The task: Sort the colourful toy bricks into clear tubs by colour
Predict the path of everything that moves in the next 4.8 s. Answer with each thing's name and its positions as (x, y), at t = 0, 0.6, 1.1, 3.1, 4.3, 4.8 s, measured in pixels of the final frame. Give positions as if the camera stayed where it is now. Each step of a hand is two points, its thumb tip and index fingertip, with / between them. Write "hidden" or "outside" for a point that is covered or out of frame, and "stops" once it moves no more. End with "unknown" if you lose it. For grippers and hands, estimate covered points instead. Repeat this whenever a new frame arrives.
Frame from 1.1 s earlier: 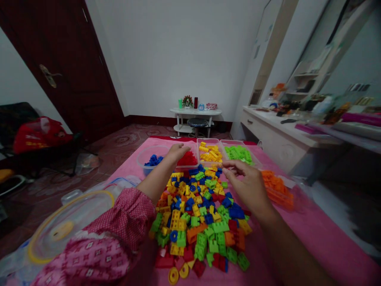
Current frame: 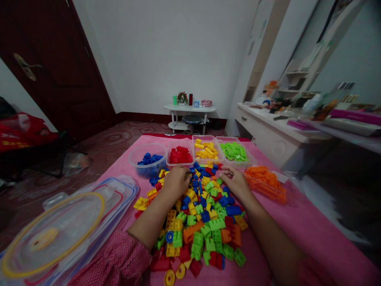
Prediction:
left hand: (191, 175)/(190, 174) (193, 178)/(194, 166) (192, 180)/(196, 175) (188, 156)/(190, 154) (193, 213)/(199, 186) (188, 186)/(189, 183)
right hand: (220, 174)/(220, 169) (219, 176)/(217, 167) (216, 176)/(211, 170) (191, 185)/(186, 183) (206, 186)/(195, 183) (198, 193)/(188, 181)

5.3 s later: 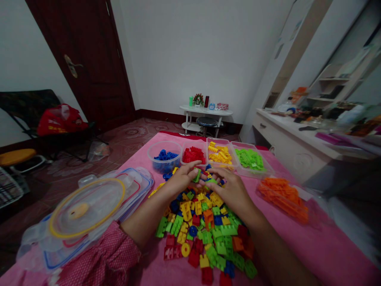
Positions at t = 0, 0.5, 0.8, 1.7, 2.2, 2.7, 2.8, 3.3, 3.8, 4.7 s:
bunch of green toy bricks: (197, 176) (206, 186) (205, 192) hidden hidden hidden hidden hidden hidden hidden
bunch of blue toy bricks: hidden hidden hidden hidden hidden hidden hidden hidden (203, 181) (167, 143)
left hand: (203, 170)/(203, 163) (208, 170)/(218, 184) (209, 170)/(221, 181) (211, 191)/(217, 184) (210, 191)/(226, 182) (212, 198)/(215, 192) (211, 198)/(214, 191) (206, 182)/(209, 184) (204, 186)/(208, 180) (177, 145)/(174, 137)
right hand: (208, 184)/(206, 173) (210, 176)/(208, 174) (204, 197)/(199, 187) (237, 174)/(232, 168) (230, 186)/(224, 181) (224, 189)/(216, 184) (224, 188)/(217, 183) (223, 184)/(214, 179) (221, 191)/(215, 189) (229, 168)/(226, 166)

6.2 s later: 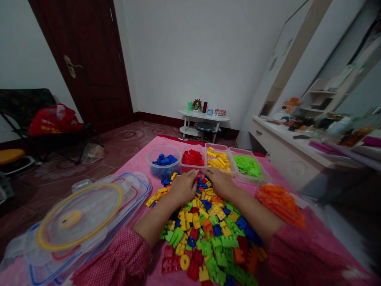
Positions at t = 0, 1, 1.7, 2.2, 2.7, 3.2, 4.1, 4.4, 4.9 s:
large red toy brick: hidden hidden hidden hidden (198, 209) (235, 231) (222, 201) (233, 225) hidden
bunch of orange toy bricks: hidden hidden hidden hidden hidden hidden (204, 187) (204, 180) (213, 185)
left hand: (196, 184)/(200, 171) (174, 148)/(179, 153) (170, 146)/(175, 151) (172, 149)/(177, 155) (191, 168)/(192, 173) (200, 214)/(203, 206) (208, 195)/(208, 188) (206, 185)/(207, 179) (221, 190)/(214, 181)
right hand: (213, 180)/(204, 174) (184, 179)/(176, 177) (173, 174)/(178, 179) (160, 195)/(159, 188) (199, 213)/(197, 214) (241, 237)/(238, 235) (217, 211)/(219, 210) (219, 206)/(220, 202) (213, 198)/(214, 192)

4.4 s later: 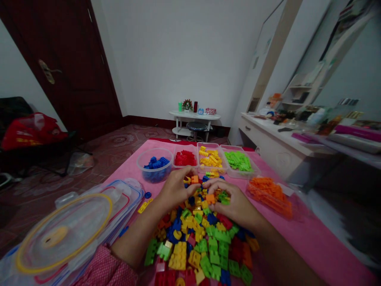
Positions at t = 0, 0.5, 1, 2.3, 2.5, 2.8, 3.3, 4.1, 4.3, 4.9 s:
bunch of orange toy bricks: (195, 180) (204, 184) (261, 169) hidden hidden hidden hidden hidden hidden hidden
small yellow toy bricks: hidden hidden hidden hidden hidden (208, 197) (210, 194) (216, 153) hidden hidden
left hand: (197, 185)/(198, 178) (211, 188)/(205, 179) (214, 193)/(218, 188) (201, 207)/(212, 200) (197, 203)/(206, 199) (201, 191)/(203, 189) (210, 193)/(205, 192) (186, 180)/(187, 180) (186, 186)/(188, 184) (184, 190)/(189, 186)
right hand: (211, 204)/(211, 200) (204, 196)/(205, 191) (256, 174)/(257, 172) (232, 204)/(218, 195) (218, 205)/(202, 193) (212, 198)/(206, 196) (206, 197)/(203, 189) (215, 157)/(215, 149) (218, 173)/(214, 169) (238, 198)/(233, 195)

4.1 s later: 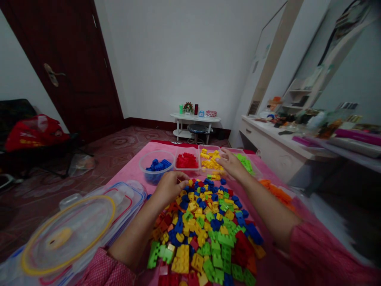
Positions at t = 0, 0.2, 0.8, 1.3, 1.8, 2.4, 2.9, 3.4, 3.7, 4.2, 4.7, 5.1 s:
bunch of blue toy bricks: hidden hidden hidden (239, 216) (209, 191) (197, 188) (191, 183) (167, 162) hidden hidden hidden hidden
left hand: (188, 182)/(189, 182) (188, 189)/(190, 186) (186, 192)/(190, 188) (187, 192)/(191, 188) (210, 196)/(210, 191) (198, 175)/(201, 181) (192, 171)/(196, 173) (173, 159)/(174, 153) (184, 181)/(188, 178) (180, 185)/(183, 183) (187, 202)/(190, 198) (190, 211)/(189, 204)
right hand: (216, 160)/(217, 152) (220, 175)/(216, 172) (240, 201)/(234, 197) (240, 222)/(234, 218) (208, 197)/(201, 186) (208, 199)/(204, 193) (209, 185)/(204, 175) (231, 175)/(226, 171) (219, 192)/(211, 185) (213, 198)/(209, 193) (201, 213)/(196, 206) (202, 213)/(197, 208)

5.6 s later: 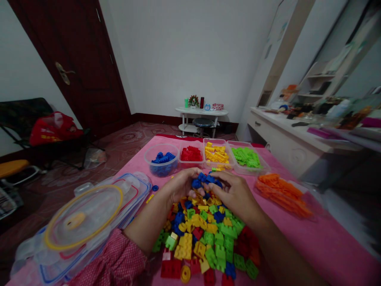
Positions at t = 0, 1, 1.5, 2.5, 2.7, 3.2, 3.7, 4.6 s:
bunch of blue toy bricks: (205, 180) (167, 158) hidden hidden hidden hidden hidden hidden
left hand: (201, 177)/(206, 177) (177, 147)/(173, 144) (155, 225)/(162, 207) (159, 278)/(146, 221) (174, 257)/(164, 209) (208, 227)/(207, 198) (211, 214)/(210, 191) (190, 202)/(200, 192)
right hand: (212, 185)/(205, 178) (216, 180)/(210, 175) (194, 202)/(186, 203) (156, 200)/(151, 199) (162, 202)/(156, 205) (212, 197)/(202, 191) (252, 248)/(245, 212) (205, 197)/(198, 188)

